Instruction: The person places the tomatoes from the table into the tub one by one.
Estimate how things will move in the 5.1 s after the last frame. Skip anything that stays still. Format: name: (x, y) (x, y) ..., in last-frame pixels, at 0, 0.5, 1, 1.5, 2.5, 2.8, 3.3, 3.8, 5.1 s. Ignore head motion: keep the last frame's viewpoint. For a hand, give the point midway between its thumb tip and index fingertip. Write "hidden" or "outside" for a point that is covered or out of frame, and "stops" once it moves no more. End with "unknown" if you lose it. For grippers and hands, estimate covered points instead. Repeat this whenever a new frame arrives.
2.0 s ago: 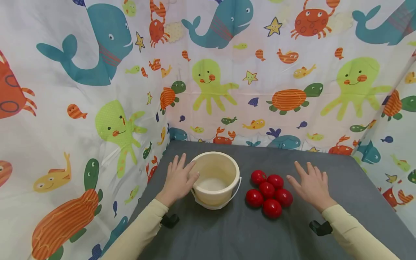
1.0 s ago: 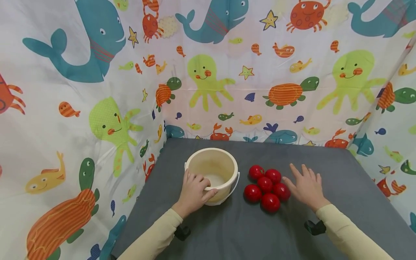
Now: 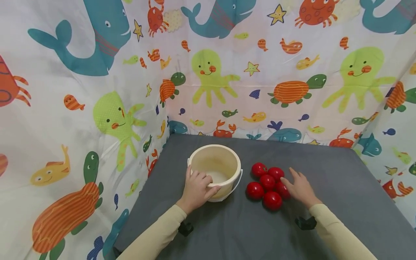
red tomato: (283, 189) (283, 189) (284, 188) (285, 187) (281, 154) (261, 141) (226, 144) (214, 156) (210, 168)
right hand: (286, 174) (284, 180) (283, 181) (283, 181) (279, 147) (259, 136) (224, 140) (212, 151) (207, 164)

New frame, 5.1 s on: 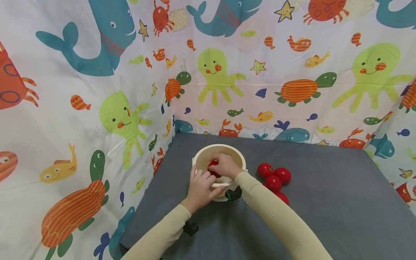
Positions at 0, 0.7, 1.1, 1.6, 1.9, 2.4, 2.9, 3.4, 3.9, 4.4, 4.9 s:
red tomato: (214, 168) hidden hidden (223, 181) stops
right hand: (211, 164) (213, 164) (213, 162) (238, 144) (264, 137) (285, 147) (283, 166) (282, 168) (282, 168) (283, 168) (284, 165)

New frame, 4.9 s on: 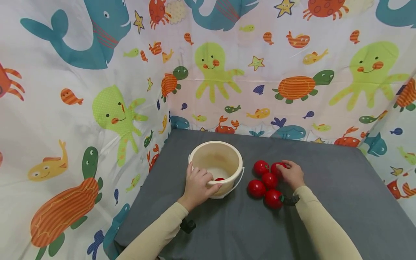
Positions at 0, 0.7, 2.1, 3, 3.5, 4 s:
red tomato: (279, 170) (273, 155) (218, 154) (212, 163) (211, 164) (220, 173)
right hand: (280, 163) (275, 147) (220, 147) (212, 155) stops

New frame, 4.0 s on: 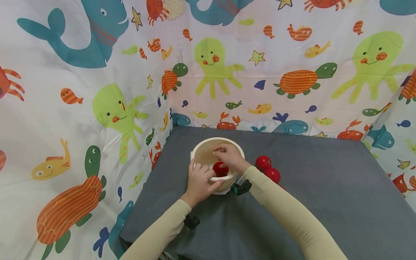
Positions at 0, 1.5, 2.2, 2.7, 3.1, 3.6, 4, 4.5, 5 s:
red tomato: (272, 175) (272, 175) (272, 175) (272, 175) (272, 175) (273, 175) (273, 175) (277, 170) (276, 163)
right hand: (215, 151) (281, 152) (274, 168) (273, 168) (273, 168) (274, 168) (275, 167) (278, 162) (278, 155)

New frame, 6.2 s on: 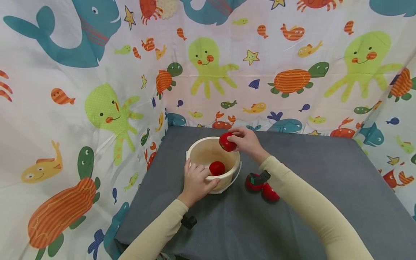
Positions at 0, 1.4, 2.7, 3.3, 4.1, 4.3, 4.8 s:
red tomato: (228, 142) (213, 156) hidden hidden hidden hidden hidden
red tomato: (259, 163) (259, 163) (259, 163) (259, 163) (259, 163) (259, 163) (278, 170)
right hand: (230, 135) (213, 151) (213, 151) (251, 132) (289, 144) (288, 150) (280, 162)

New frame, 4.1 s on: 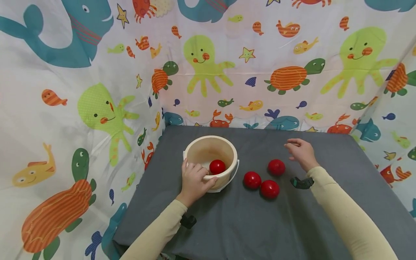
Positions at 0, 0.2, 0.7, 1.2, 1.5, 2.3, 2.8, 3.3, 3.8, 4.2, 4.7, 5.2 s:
red tomato: (276, 168) (276, 168) (275, 168) (275, 167) (275, 167) (267, 149) (243, 138) (222, 142) (214, 147) (212, 150) (210, 153) (210, 155)
right hand: (286, 142) (285, 148) (278, 160) (277, 160) (277, 160) (268, 142) (245, 132) (224, 136) (216, 141) (213, 144) (210, 147) (210, 150)

